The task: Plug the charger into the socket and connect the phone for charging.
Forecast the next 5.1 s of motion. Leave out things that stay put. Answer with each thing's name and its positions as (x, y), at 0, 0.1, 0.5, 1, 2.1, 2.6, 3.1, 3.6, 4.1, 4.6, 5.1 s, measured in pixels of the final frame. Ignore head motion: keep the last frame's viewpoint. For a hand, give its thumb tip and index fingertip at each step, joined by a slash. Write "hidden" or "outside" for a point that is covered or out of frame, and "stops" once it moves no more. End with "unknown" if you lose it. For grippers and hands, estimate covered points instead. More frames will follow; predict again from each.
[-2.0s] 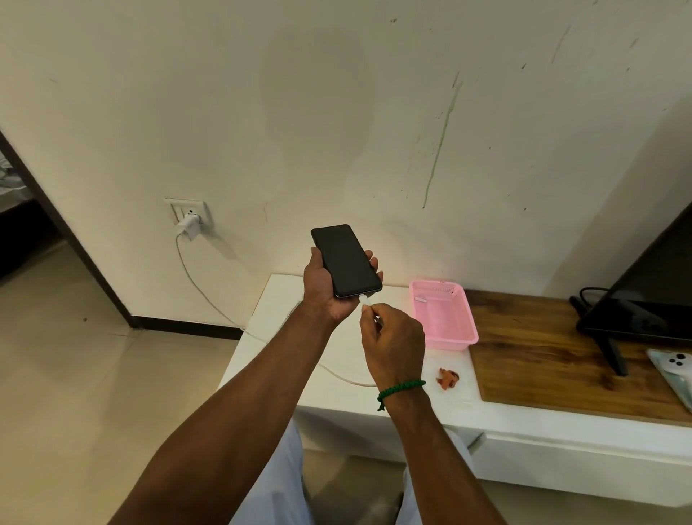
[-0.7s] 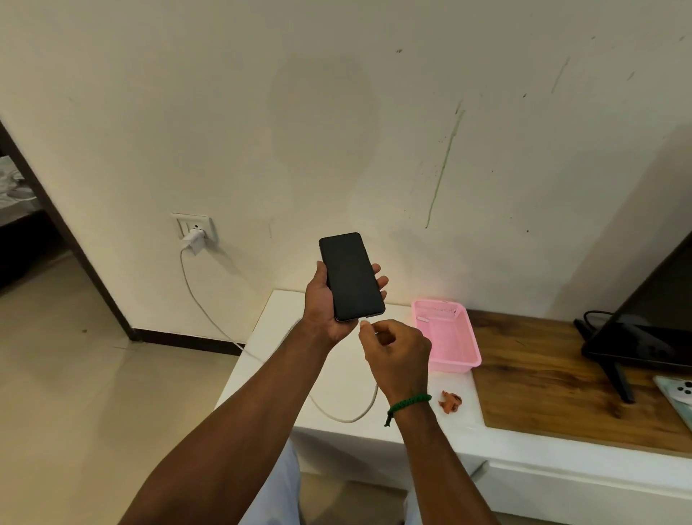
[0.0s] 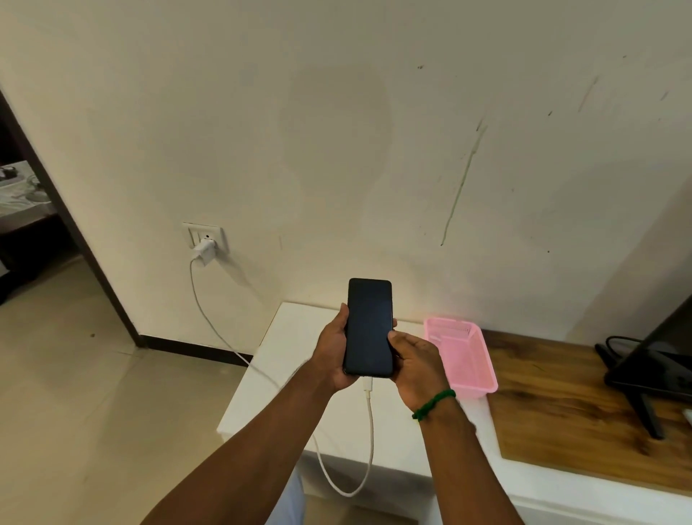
black smartphone: (369, 327) (369, 328) (371, 329) (376, 344) (365, 379) (364, 379) (363, 379) stops
left hand: (345, 307)/(383, 315) (346, 309)/(382, 317) (348, 310)/(374, 319) (357, 347)/(364, 343) (349, 378)/(349, 376) (347, 378)/(347, 378) (347, 377)/(347, 378) (338, 363)/(335, 376) (265, 281)/(260, 288) (338, 378)/(330, 385) (363, 411)/(350, 416)
right hand: (390, 331)/(378, 332) (389, 333)/(378, 334) (390, 335)/(381, 335) (389, 352)/(384, 351) (373, 384)/(378, 389) (374, 381)/(381, 388) (373, 382)/(380, 390) (375, 383)/(377, 392) (366, 364)/(363, 373) (364, 405)/(369, 417) (357, 430)/(358, 442)

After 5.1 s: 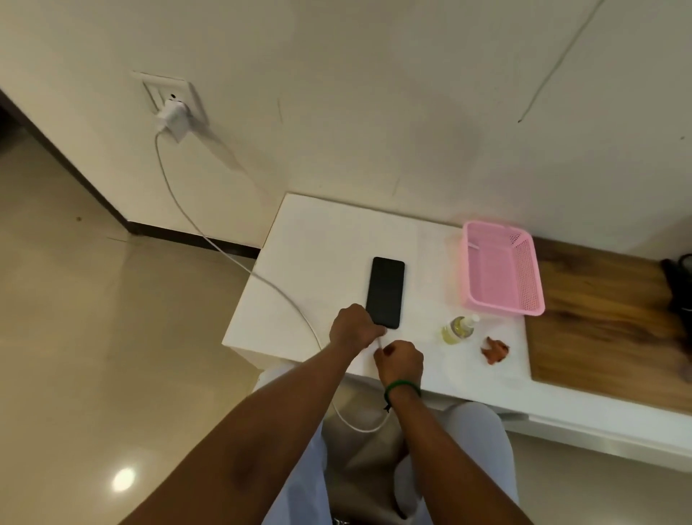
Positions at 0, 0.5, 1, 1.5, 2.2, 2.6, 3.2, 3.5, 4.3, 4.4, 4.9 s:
white charging cable: (288, 300) (289, 301) (288, 299) (285, 297) (255, 279) (255, 279) (196, 230) (197, 230) (186, 242) (188, 243) (182, 237)
left hand: (385, 329)/(370, 335) (383, 325)/(376, 333) (383, 326)/(375, 330) (388, 328)/(376, 332) (205, 173)/(208, 191) (133, 148)/(133, 169) (154, 133)/(164, 143) (158, 135)/(165, 139) (160, 136)/(165, 140) (162, 136)/(165, 141) (154, 132)/(154, 139)
right hand: (378, 350)/(379, 363) (381, 346)/(382, 356) (381, 345)/(382, 354) (380, 345)/(382, 356) (316, 300)/(324, 299) (205, 221)/(207, 229) (156, 187)/(162, 191) (156, 181)/(163, 184) (153, 187)/(151, 190) (155, 187)/(155, 192) (179, 190)/(174, 196)

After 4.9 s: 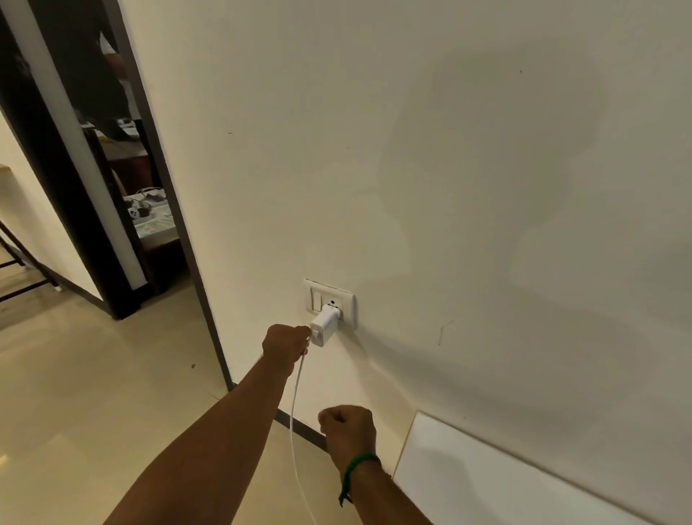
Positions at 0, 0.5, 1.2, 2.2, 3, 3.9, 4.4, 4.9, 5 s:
white charging cable: (292, 449) outside stops
left hand: (308, 335)/(307, 343) (310, 287)/(320, 300) (311, 289)/(320, 296) (403, 317)/(403, 314) outside outside outside outside outside
right hand: (321, 414)/(313, 423) (379, 485)/(379, 491) (395, 475)/(392, 484) (537, 511)/(534, 510) outside outside outside outside outside

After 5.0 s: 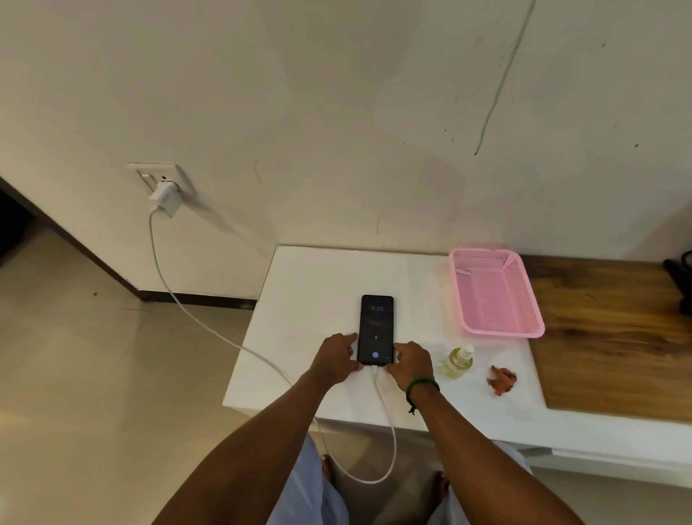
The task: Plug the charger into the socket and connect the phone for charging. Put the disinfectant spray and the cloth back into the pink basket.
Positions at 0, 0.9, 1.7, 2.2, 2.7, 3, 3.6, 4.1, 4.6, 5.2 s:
white charging cable: (271, 365) (268, 359) (217, 380) (210, 386) (203, 391) (218, 398) stops
left hand: (361, 364)/(352, 333) (287, 378)/(274, 395) (239, 401)/(241, 407) unknown
right hand: (385, 363)/(391, 351) (317, 448)/(319, 430) (328, 430)/(319, 417) (353, 398)/(348, 383) (385, 387)/(383, 372) (454, 347)/(454, 331) (546, 397)/(535, 387) (534, 387)/(524, 377) (525, 387)/(521, 377) (505, 374)/(495, 371)

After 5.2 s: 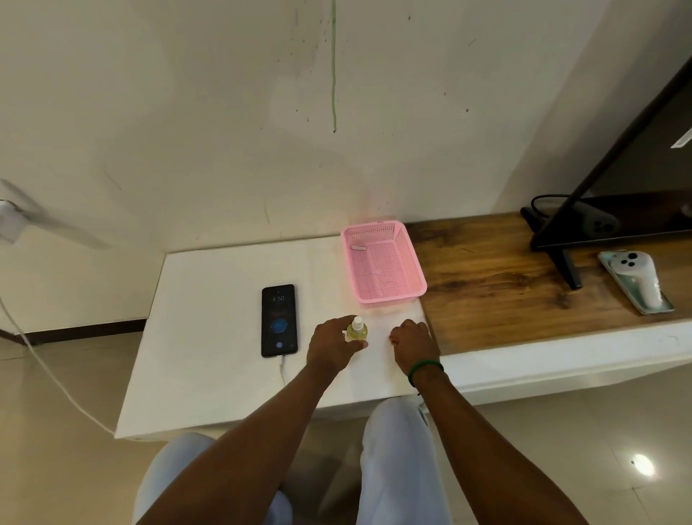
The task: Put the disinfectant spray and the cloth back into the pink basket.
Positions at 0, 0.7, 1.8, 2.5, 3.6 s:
small spray bottle: (357, 330) (356, 330) (367, 284) (362, 236) (361, 247)
small crumpled orange cloth: (394, 339) (395, 342) (413, 281) (391, 242) (378, 256)
left hand: (367, 342)/(356, 319) (368, 342)/(356, 319) (377, 299)/(364, 281) (369, 249)/(359, 237) (366, 255)/(354, 240)
right hand: (400, 335)/(393, 334) (400, 337)/(394, 336) (416, 279)/(411, 275) (394, 242)/(392, 237) (380, 252)/(382, 252)

